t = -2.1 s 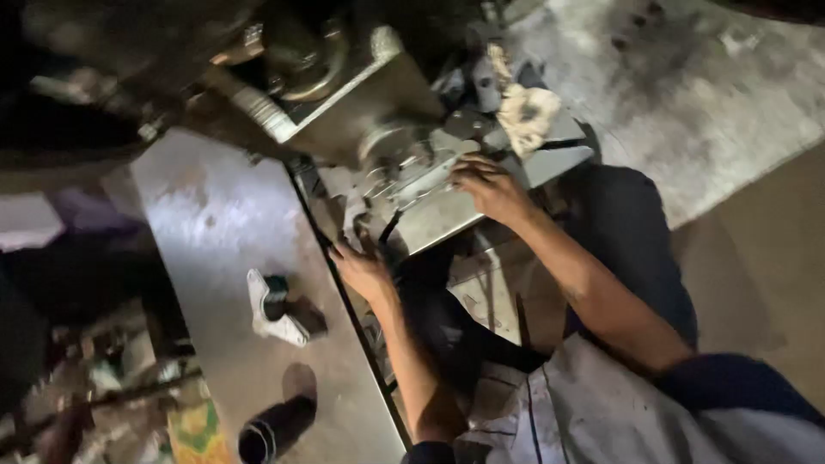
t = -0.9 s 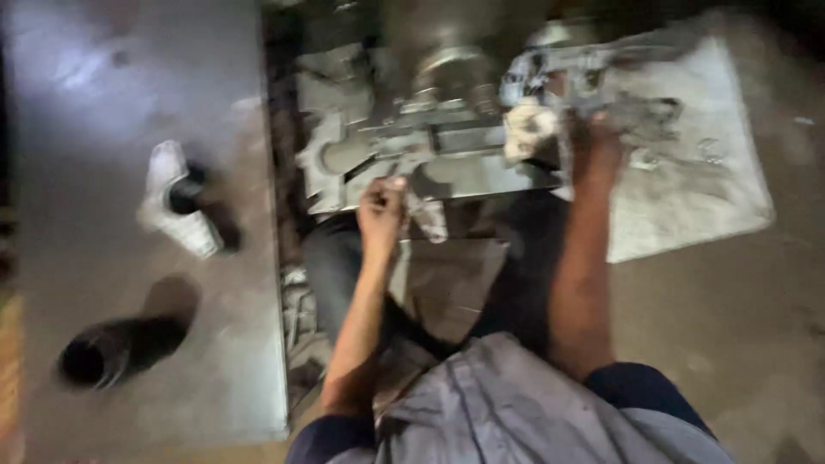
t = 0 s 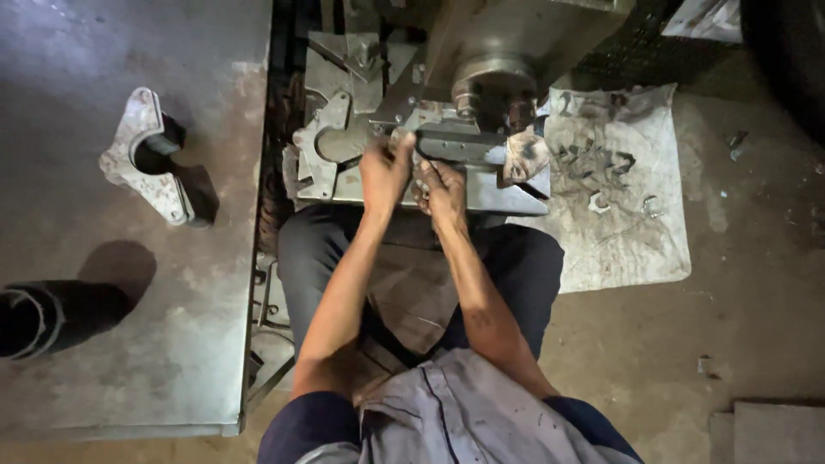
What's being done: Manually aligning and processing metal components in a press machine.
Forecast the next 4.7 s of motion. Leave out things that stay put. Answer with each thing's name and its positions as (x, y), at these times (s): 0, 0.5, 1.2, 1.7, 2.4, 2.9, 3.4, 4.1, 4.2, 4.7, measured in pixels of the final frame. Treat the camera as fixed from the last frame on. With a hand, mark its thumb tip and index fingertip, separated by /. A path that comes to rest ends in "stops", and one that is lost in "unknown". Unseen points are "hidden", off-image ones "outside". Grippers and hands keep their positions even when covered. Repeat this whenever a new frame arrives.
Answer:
notched three-lobed metal plate: (412, 148) (409, 157) (422, 154) (446, 137) (443, 138) (460, 138) hidden hidden hidden hidden
notched three-lobed metal plate: (313, 144) (313, 144) (313, 144) (313, 144) (304, 130) (367, 172) (410, 159) (406, 153) (406, 151) (427, 150)
left hand: (408, 138)/(398, 153) (401, 198)/(392, 185) (417, 143)/(426, 130) (408, 210)/(412, 203) (304, 139)/(274, 152) (348, 161)/(344, 163) (399, 141)/(394, 158) (393, 193)/(386, 194) (394, 215)/(389, 209) (412, 170)/(409, 136)
right hand: (424, 163)/(415, 169) (435, 155)/(418, 161) (454, 184)/(444, 174) (450, 168)/(448, 161) (447, 171)/(446, 162) (476, 153)/(480, 131) (545, 159)/(520, 156) (421, 176)/(412, 186) (422, 172)/(412, 182) (463, 166)/(434, 177)

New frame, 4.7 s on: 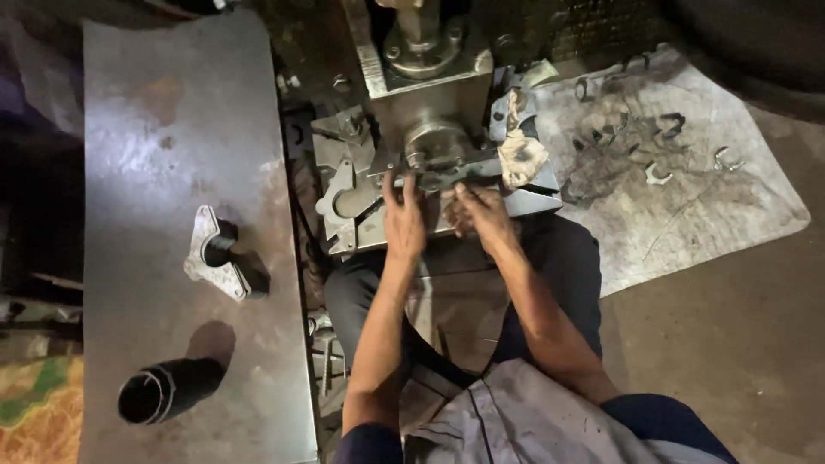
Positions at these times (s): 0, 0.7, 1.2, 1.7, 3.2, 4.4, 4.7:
notched three-lobed metal plate: (334, 208) (334, 208) (335, 193) (325, 202) (359, 197) (404, 185) (426, 180)
left hand: (421, 200)/(407, 173) (413, 213)/(419, 209) (329, 203)/(299, 204) (315, 202)/(312, 209) (360, 201)/(349, 204) (402, 212)/(397, 203) (410, 200)/(411, 169)
right hand: (463, 185)/(444, 201) (438, 192)/(434, 187) (446, 197)/(432, 194) (458, 174)/(469, 145) (419, 225)/(406, 237) (429, 182)/(419, 196) (466, 184)/(444, 192)

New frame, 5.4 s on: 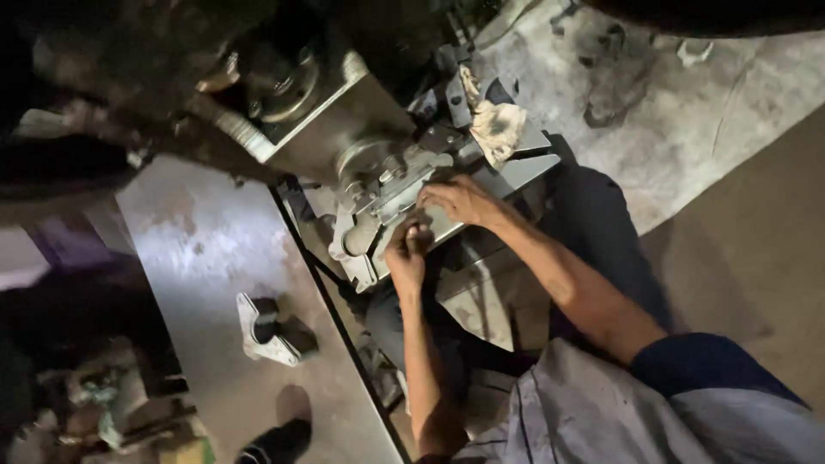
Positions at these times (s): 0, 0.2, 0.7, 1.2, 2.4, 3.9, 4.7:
notched three-lobed metal plate: (406, 183) (411, 182) (417, 184) (455, 141) hidden hidden hidden
notched three-lobed metal plate: (343, 245) (343, 245) (345, 241) (375, 248) (405, 218) (413, 185) hidden
notched three-lobed metal plate: hidden hidden hidden (335, 242) (335, 242) (340, 235) (398, 227)
left hand: (413, 227)/(416, 218) (381, 243)/(382, 237) (351, 244)/(345, 269) (362, 253)/(363, 254) (405, 239)/(385, 229) (344, 242)/(333, 260) (387, 228)/(385, 243)
right hand: (437, 196)/(420, 197) (430, 205)/(424, 202) (435, 206)/(426, 193) (454, 154)/(439, 145) (439, 165)/(405, 214) (431, 208)/(423, 204) (517, 109)/(499, 117)

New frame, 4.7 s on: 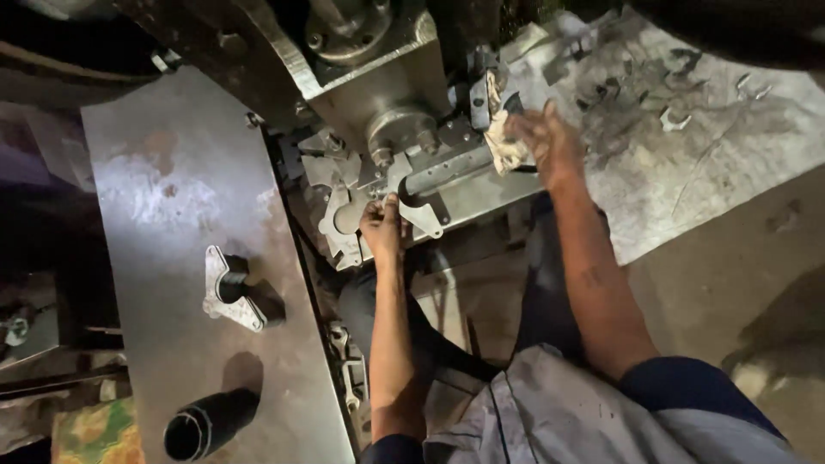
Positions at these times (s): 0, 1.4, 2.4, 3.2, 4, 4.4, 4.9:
notched three-lobed metal plate: (402, 196) (418, 177) (415, 167) (407, 173) hidden hidden hidden
notched three-lobed metal plate: (335, 224) (335, 224) (335, 224) (314, 213) (332, 214) (333, 229) (389, 193)
left hand: (391, 194)/(386, 210) (394, 201)/(384, 172) (354, 224)/(344, 217) (319, 217)/(313, 228) (314, 220)/(313, 224) (326, 226)/(310, 228) (386, 212)/(389, 212)
right hand: (549, 103)/(528, 108) (452, 169)/(436, 191) (427, 194)/(423, 190) (440, 164)/(432, 147) (461, 194)/(452, 193) (411, 247)/(403, 253) (410, 206)/(412, 223)

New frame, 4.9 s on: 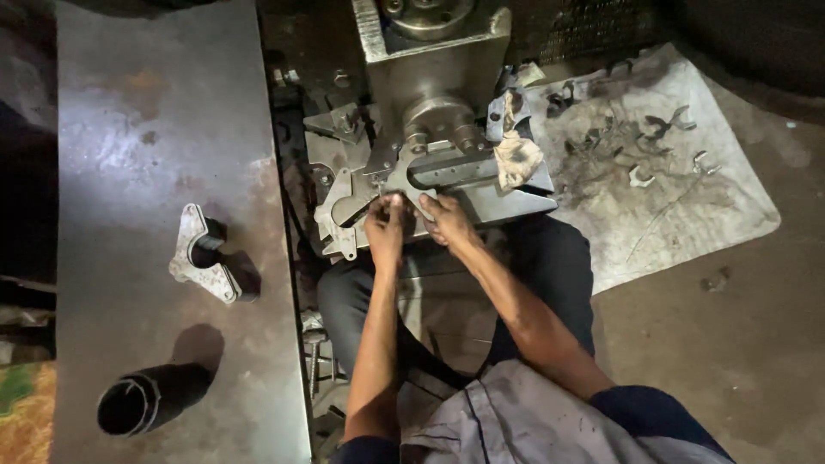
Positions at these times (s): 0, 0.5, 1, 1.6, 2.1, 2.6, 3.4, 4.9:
notched three-lobed metal plate: (404, 180) (404, 174) (421, 193) (407, 177) (433, 159) (428, 166) hidden hidden
notched three-lobed metal plate: (331, 215) (331, 215) (331, 215) (331, 215) (331, 215) (328, 199) (408, 181) (416, 168)
left hand: (397, 199)/(399, 200) (407, 214)/(404, 212) (414, 212)/(397, 193) (400, 184)/(404, 182) (388, 220)/(393, 216) (326, 205)/(312, 223) (395, 177)/(390, 192) (400, 201)/(396, 168)
right hand: (423, 196)/(420, 214) (420, 189)/(418, 207) (463, 175)/(423, 203) (427, 206)/(421, 208) (442, 187)/(435, 183) (437, 183)/(431, 163) (566, 133)/(549, 132) (459, 184)/(444, 181)

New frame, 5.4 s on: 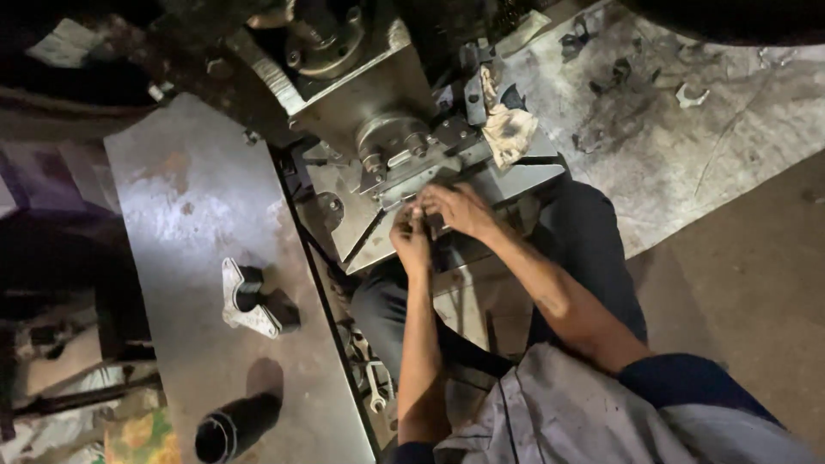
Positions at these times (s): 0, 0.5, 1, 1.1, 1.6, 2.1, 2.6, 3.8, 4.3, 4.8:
stack of notched metal plates: (244, 303) (244, 303) (244, 303) (244, 303) (244, 303) (244, 303) (244, 303) (325, 274) (313, 273) (335, 266)
notched three-lobed metal plate: (419, 184) (416, 181) (422, 175) (431, 174) (473, 183) hidden hidden hidden hidden hidden
left hand: (419, 208)/(419, 201) (445, 246)/(444, 241) (478, 260)/(482, 246) (488, 262)/(485, 258) (496, 262)/(498, 256) (363, 270)/(361, 254) (294, 361)/(268, 359) (295, 279)/(298, 281) (298, 280)/(299, 283) (324, 261)/(314, 265)
right hand: (432, 202)/(424, 196) (436, 200)/(428, 196) (441, 176)/(451, 144) (459, 165)/(459, 156) (487, 189)/(492, 184) (508, 175)/(515, 165) (477, 208)/(469, 200) (352, 291)/(358, 292) (344, 307)/(348, 297) (351, 303)/(358, 284)

